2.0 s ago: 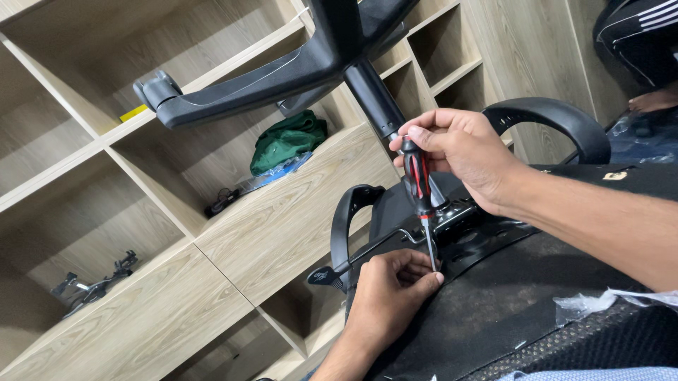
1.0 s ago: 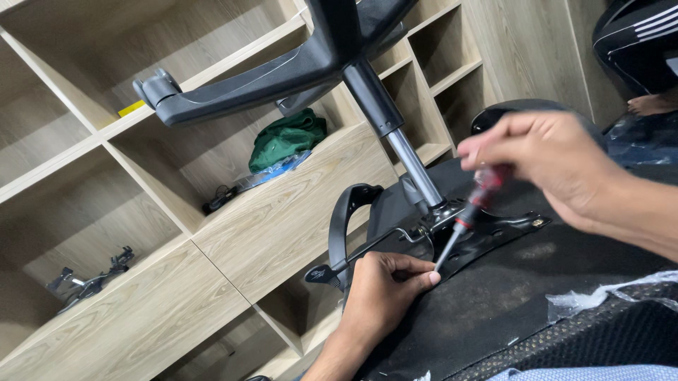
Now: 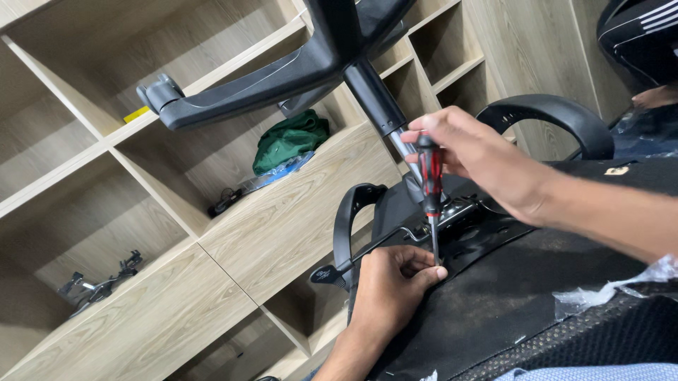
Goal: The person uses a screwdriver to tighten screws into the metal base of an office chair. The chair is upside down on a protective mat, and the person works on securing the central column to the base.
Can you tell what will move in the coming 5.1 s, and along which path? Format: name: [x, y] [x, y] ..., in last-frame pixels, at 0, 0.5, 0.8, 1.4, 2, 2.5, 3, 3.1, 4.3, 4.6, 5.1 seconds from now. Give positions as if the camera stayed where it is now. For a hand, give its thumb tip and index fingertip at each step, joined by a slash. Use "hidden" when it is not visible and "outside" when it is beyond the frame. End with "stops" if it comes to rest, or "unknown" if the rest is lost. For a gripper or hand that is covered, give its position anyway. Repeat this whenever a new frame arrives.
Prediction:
red and black screwdriver: [431, 196] [425, 198] [431, 197] [408, 199] [409, 197] [410, 197] [413, 201] [410, 201] [411, 201] stops
right hand: [428, 123]/[406, 136] [430, 126]/[405, 126] [428, 132]/[411, 132] [382, 161]/[379, 144] [386, 153]/[377, 141] [380, 149]/[373, 141] [376, 150]/[383, 146] [371, 152]/[376, 148] [373, 156]/[377, 145] [383, 144]/[377, 140] [389, 137]/[379, 137]

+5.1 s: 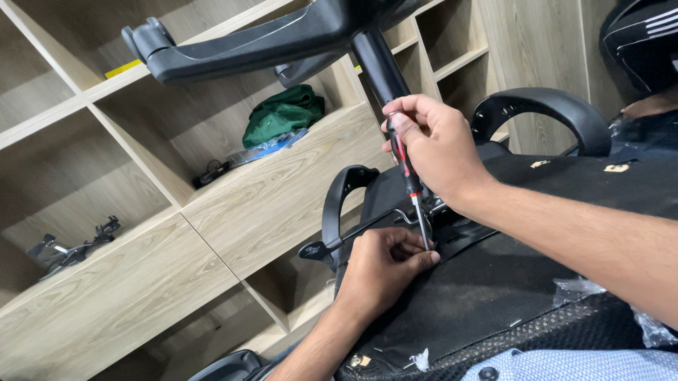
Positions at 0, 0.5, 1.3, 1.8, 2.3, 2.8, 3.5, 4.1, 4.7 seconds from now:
right hand: [392, 116]/[382, 115] [394, 114]/[386, 115] [397, 113]/[389, 113] [399, 114]/[387, 111] [394, 116]/[389, 113] [377, 129]/[381, 117] [382, 125]/[376, 117] [380, 123]/[370, 118] [372, 132]/[367, 119]

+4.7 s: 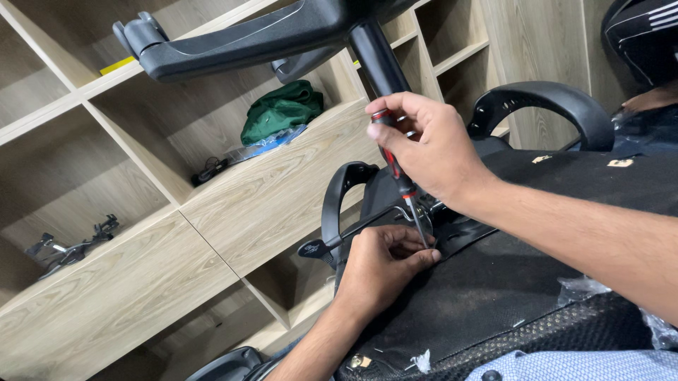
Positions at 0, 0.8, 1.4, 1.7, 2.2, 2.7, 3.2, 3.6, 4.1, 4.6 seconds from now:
right hand: [372, 129]/[366, 117] [372, 116]/[361, 116] [376, 113]/[361, 117] [361, 124]/[362, 112] [355, 131]/[361, 117] [357, 130]/[369, 113] [367, 115]/[375, 111] [378, 109]/[374, 111] [381, 111]/[378, 108] [367, 119]/[373, 110]

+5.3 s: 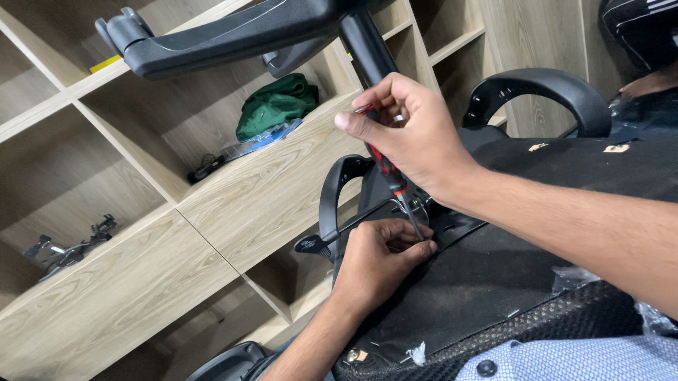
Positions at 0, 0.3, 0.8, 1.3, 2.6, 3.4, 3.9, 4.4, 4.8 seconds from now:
right hand: [346, 122]/[357, 113] [363, 100]/[352, 110] [340, 117]/[355, 114] [354, 113]/[368, 114] [361, 105]/[363, 112] [346, 117]/[362, 108] [355, 113]/[363, 112] [366, 105]/[359, 107] [348, 123]/[359, 111]

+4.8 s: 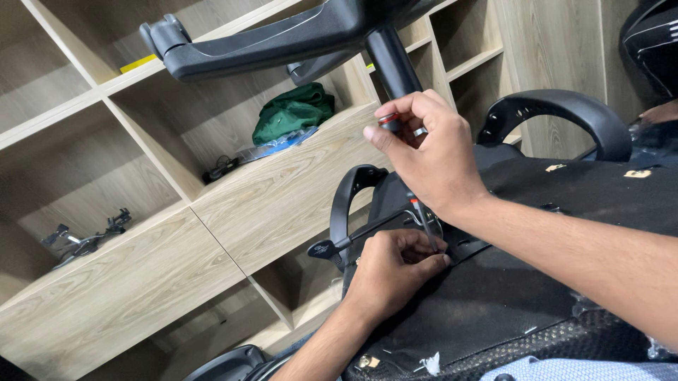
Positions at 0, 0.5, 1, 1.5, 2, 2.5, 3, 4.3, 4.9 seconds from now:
right hand: [368, 130]/[380, 119] [368, 133]/[379, 120] [383, 122]/[382, 115] [371, 129]/[384, 118] [399, 114]/[396, 106] [380, 122]/[387, 116] [373, 132]/[385, 122] [391, 127]/[389, 127] [404, 117]/[397, 117]

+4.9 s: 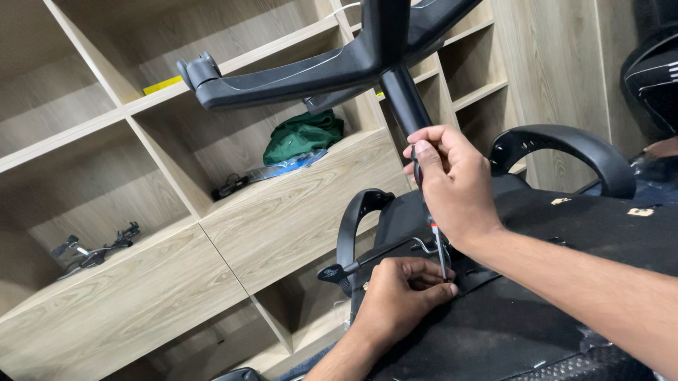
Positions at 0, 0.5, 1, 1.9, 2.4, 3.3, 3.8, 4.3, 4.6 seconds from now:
red and black screwdriver: [431, 216] [428, 212] [428, 214] [417, 211] [420, 212] [421, 210] [426, 211] stops
right hand: [415, 144]/[408, 144] [401, 146]/[407, 144] [390, 152]/[404, 149] [390, 152]/[384, 145] [385, 152]/[389, 147] [399, 145]/[396, 146] [416, 143]/[408, 138] [402, 146]/[404, 133] [399, 149]/[407, 139]

